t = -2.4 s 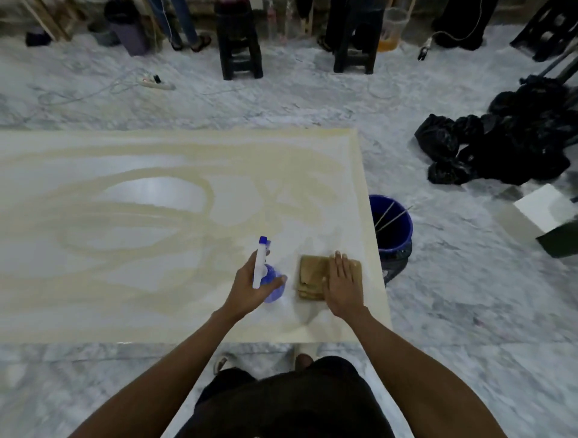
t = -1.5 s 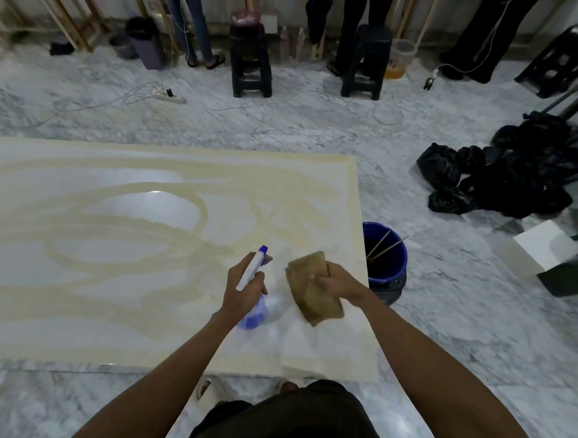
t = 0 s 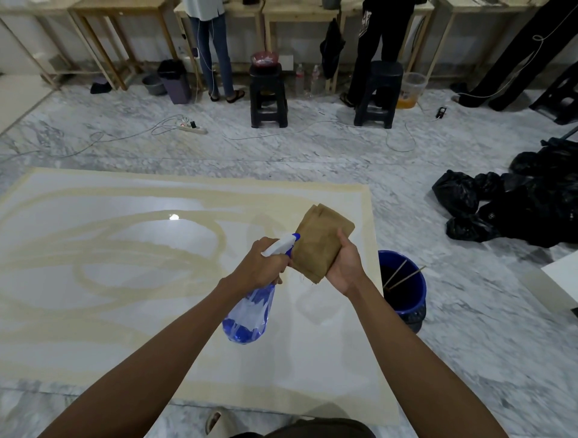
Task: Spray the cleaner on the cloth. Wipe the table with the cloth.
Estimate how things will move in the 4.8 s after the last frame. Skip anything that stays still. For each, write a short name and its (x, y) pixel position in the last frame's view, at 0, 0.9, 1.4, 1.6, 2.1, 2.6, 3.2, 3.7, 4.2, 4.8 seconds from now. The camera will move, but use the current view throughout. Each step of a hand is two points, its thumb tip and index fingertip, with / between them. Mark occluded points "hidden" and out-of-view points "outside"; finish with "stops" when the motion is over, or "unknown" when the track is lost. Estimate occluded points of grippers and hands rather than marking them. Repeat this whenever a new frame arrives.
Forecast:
blue spray bottle: (256, 295) (264, 270) (289, 238) (291, 229) (280, 248) (248, 340) (249, 254) (219, 323) (197, 325) (204, 256)
folded brown cloth: (320, 242) (328, 229) (329, 192) (344, 183) (335, 218) (318, 333) (315, 201) (303, 290) (286, 296) (292, 204)
left hand: (279, 258)/(282, 266) (293, 235)/(295, 243) (309, 202)/(310, 211) (310, 193)/(309, 204) (296, 213)/(298, 222) (277, 294)/(279, 305) (260, 223)/(266, 227) (244, 274)/(244, 287) (226, 274)/(225, 289) (219, 227)/(224, 232)
right hand: (338, 230)/(317, 234) (341, 214)/(330, 222) (339, 178)/(328, 187) (351, 169)/(345, 175) (324, 228)/(323, 214) (309, 338)/(304, 333) (304, 208)/(306, 196) (287, 311)/(291, 292) (291, 274)/(288, 282) (277, 213)/(280, 201)

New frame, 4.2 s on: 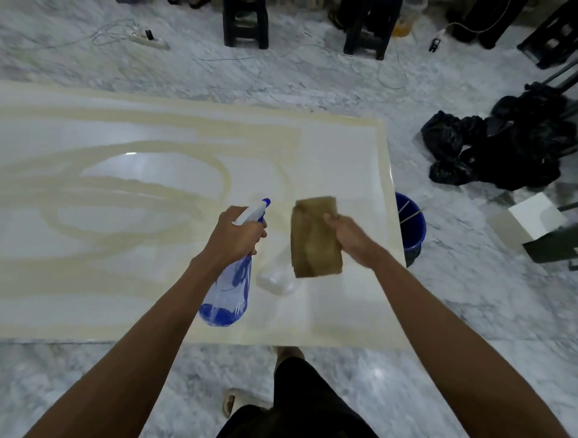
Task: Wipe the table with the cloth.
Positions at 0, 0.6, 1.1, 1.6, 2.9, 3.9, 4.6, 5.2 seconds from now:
blue spray bottle: (233, 272) (224, 195) (191, 289) (168, 260) (91, 360) (5, 382) (84, 259) (120, 158)
folded brown cloth: (315, 238) (302, 139) (289, 240) (300, 217) (234, 294) (146, 257) (199, 215) (244, 129)
left hand: (260, 215)/(261, 232) (238, 160)/(243, 167) (217, 241)/(223, 248) (199, 208)/(200, 221) (132, 306)/(137, 315) (49, 306)/(45, 321) (118, 199)/(120, 211) (142, 119)/(146, 129)
right hand: (323, 214)/(316, 223) (286, 149)/(288, 135) (271, 257)/(275, 237) (307, 199)/(303, 205) (213, 300)/(215, 288) (165, 239)/(144, 230) (215, 184)/(198, 195) (226, 137)/(233, 123)

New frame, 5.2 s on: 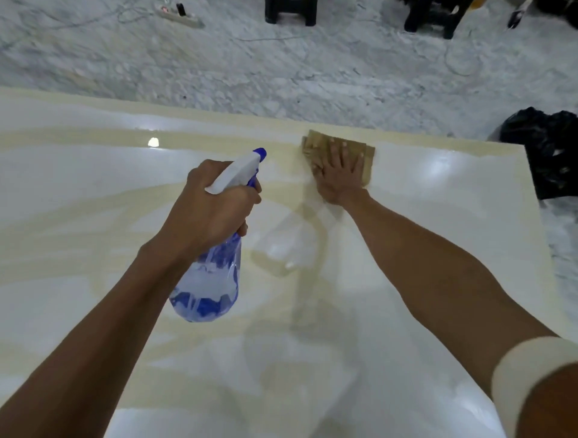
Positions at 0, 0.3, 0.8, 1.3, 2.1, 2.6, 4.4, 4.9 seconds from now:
blue spray bottle: (216, 250) (198, 337) outside outside (93, 361) outside outside outside
folded brown cloth: (339, 158) (328, 221) (314, 414) (349, 327) (284, 229) outside (156, 423) (205, 114)
left hand: (249, 187)/(247, 197) (234, 275)/(242, 272) outside outside/(201, 425) (125, 292)/(146, 293) outside outside unknown
right hand: (315, 169)/(321, 148) (305, 237)/(309, 209) (287, 434)/(290, 391) (376, 294)/(350, 304) (258, 245)/(262, 218) outside/(226, 411) (141, 433)/(151, 420) (178, 106)/(195, 108)

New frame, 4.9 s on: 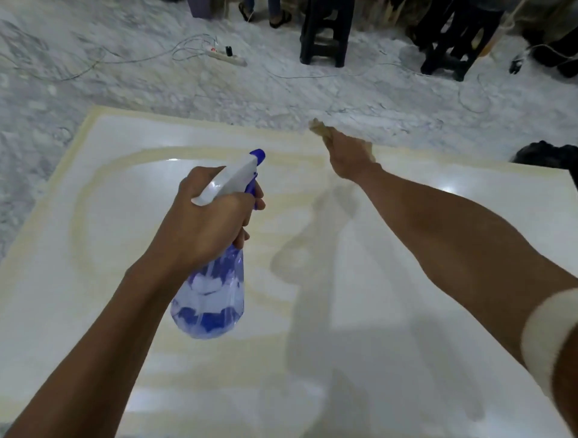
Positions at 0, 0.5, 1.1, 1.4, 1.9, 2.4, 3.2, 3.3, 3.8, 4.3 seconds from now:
blue spray bottle: (211, 357) (209, 243) outside outside (138, 228) (87, 401) (94, 261) (100, 246) (46, 366) outside
folded brown cloth: (339, 140) (317, 181) (279, 391) (275, 334) (291, 167) (254, 304) (261, 140) (265, 152) (222, 274) (136, 413)
right hand: (326, 133)/(323, 135) (300, 196)/(299, 176) (253, 417)/(256, 380) (290, 300)/(276, 306) (268, 171)/(272, 156) (228, 330)/(232, 300) (251, 140)/(251, 138) (248, 159)/(254, 146) (200, 306)/(200, 280) outside/(120, 413)

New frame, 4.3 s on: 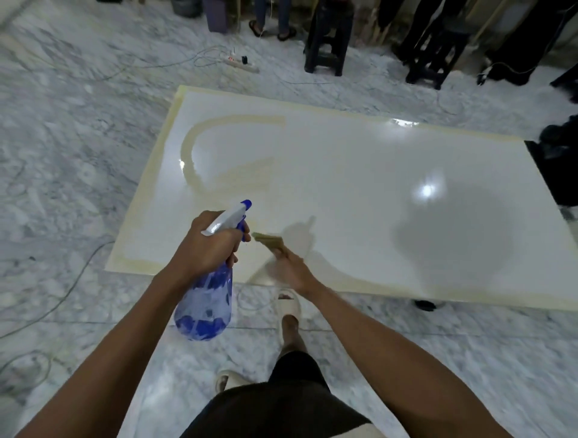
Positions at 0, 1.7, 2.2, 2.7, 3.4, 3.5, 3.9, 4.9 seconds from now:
blue spray bottle: (210, 280) (178, 184) (205, 108) (185, 151) (131, 169) (136, 146) (143, 130) (71, 155)
folded brown cloth: (273, 245) (242, 151) (282, 118) (267, 173) (265, 153) (267, 116) (255, 122) (216, 179)
left hand: (232, 236)/(243, 240) (196, 140)/(203, 148) (214, 83)/(222, 90) (197, 124)/(206, 130) (151, 130)/(163, 136) (152, 114)/(165, 116) (155, 107)/(167, 110) (89, 117)/(109, 125)
right hand: (272, 255)/(259, 249) (262, 129)/(240, 139) (268, 121)/(272, 116) (253, 188)/(254, 172) (272, 129)/(271, 144) (264, 98)/(263, 108) (239, 129)/(241, 118) (216, 154)/(211, 167)

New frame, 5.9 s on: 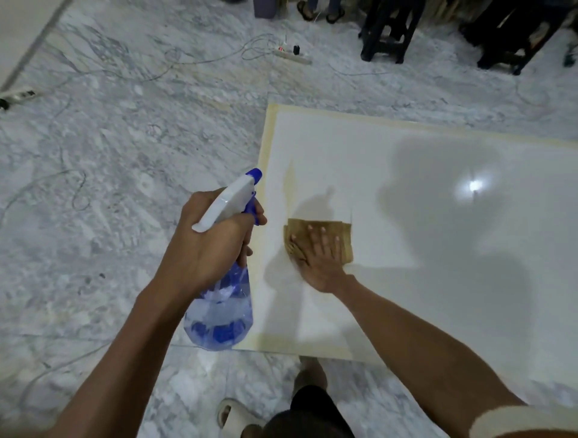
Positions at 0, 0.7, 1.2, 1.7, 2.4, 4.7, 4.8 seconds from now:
blue spray bottle: (223, 270) (167, 283) (167, 281) (167, 279) outside (145, 116) (146, 117)
folded brown cloth: (318, 241) (318, 225) (306, 131) (296, 234) (249, 322) (283, 109) (285, 112)
left hand: (246, 222)/(259, 222) (191, 216)/(218, 219) unknown
right hand: (296, 258)/(297, 233) (319, 196)/(313, 208) (287, 142)/(289, 126) (276, 255)/(279, 232) (275, 293)/(252, 292) (263, 111)/(270, 103) (268, 119)/(272, 105)

